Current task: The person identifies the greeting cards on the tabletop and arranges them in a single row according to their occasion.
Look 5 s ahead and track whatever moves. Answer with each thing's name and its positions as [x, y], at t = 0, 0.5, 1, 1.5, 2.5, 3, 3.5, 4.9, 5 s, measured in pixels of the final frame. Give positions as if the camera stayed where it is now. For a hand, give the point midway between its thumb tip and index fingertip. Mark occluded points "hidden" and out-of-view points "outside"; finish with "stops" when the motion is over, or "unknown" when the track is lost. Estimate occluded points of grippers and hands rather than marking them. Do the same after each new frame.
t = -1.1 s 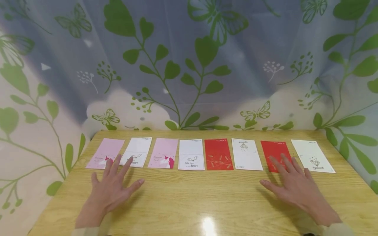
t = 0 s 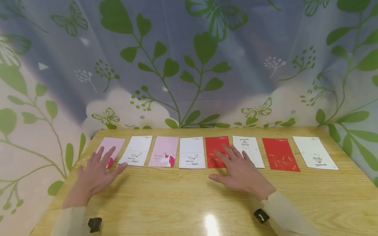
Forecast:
white greeting card with gold wings and 'heart' text: [136, 150] [136, 150] [136, 150] [136, 150] [136, 147] [141, 149] [139, 159] [103, 195] [102, 196]
left hand: [124, 153] [111, 150] [118, 147] [131, 149] [131, 148] [133, 147] [132, 157] [103, 184] [102, 184]
right hand: [211, 160] [189, 157] [176, 152] [168, 149] [161, 145] [159, 136] [155, 145] [124, 176] [122, 180]

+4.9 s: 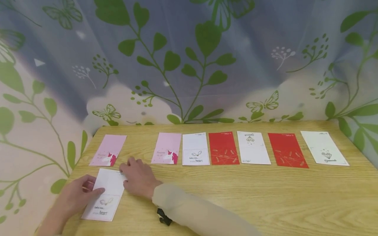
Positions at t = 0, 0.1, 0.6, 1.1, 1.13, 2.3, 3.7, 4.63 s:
white greeting card with gold wings and 'heart' text: [106, 194] [105, 194] [92, 196] [91, 195] [90, 195] [86, 196] stops
left hand: [106, 182] [105, 182] [92, 184] [89, 182] [89, 182] [92, 172] [141, 154] [171, 149]
right hand: [126, 174] [125, 178] [112, 191] [108, 191] [108, 191] [127, 177] [175, 146] [198, 139]

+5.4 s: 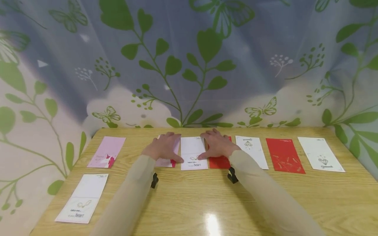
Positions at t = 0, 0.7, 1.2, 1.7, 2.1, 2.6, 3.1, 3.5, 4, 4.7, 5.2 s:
white greeting card with gold wings and 'heart' text: [194, 153] [194, 153] [193, 153] [192, 152] [188, 153] [178, 159] [166, 168] [153, 178] [136, 189] [123, 197] [114, 198]
left hand: [182, 146] [183, 146] [182, 146] [181, 140] [177, 140] [169, 145] [157, 153] [145, 161] [131, 168] [111, 176] [109, 186]
right hand: [199, 145] [198, 145] [197, 139] [197, 136] [195, 136] [186, 142] [176, 150] [165, 158] [149, 168] [138, 175] [132, 177]

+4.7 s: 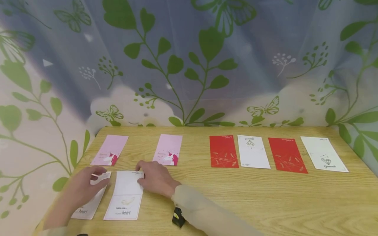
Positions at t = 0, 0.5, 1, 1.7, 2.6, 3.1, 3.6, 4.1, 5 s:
white greeting card with gold wings and 'heart' text: [126, 195] [117, 195] stops
pink unicorn greeting card: [110, 150] [110, 150] [110, 150] [110, 150] [110, 150] [110, 150] [112, 148] [111, 145] [134, 152]
left hand: [114, 174] [112, 183] [111, 183] [110, 179] [108, 149] [112, 151] [111, 150] [105, 141] [128, 147]
right hand: [140, 173] [135, 175] [136, 177] [136, 173] [148, 157] [156, 157] [158, 151] [158, 149] [155, 137]

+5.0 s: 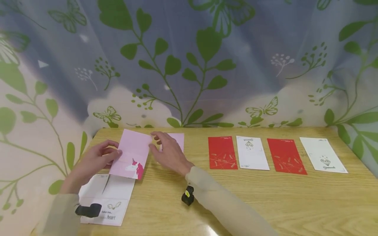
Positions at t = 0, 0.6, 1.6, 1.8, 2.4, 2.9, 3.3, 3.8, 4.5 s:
pink unicorn greeting card: [131, 154] [140, 164] [150, 188] [154, 194] [150, 199] [148, 200] stops
left hand: [126, 149] [133, 152] [141, 166] [139, 171] [112, 187] [112, 189] [112, 189] [113, 185] [133, 153]
right hand: [153, 138] [155, 143] [161, 163] [162, 167] [161, 177] [156, 189] [154, 188] [156, 185] [166, 158]

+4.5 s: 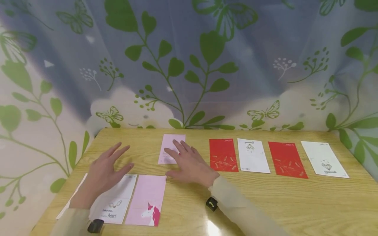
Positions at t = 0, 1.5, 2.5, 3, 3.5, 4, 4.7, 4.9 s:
pink unicorn greeting card: [172, 149] [173, 150] [173, 149] [173, 148] [176, 146] [178, 147] [182, 165] [183, 171]
left hand: [135, 153] [166, 144] [167, 143] [166, 135] [168, 132] [169, 132] [173, 147] [174, 152]
right hand: [167, 159] [182, 143] [181, 142] [182, 142] [184, 132] [186, 131] [191, 147] [191, 153]

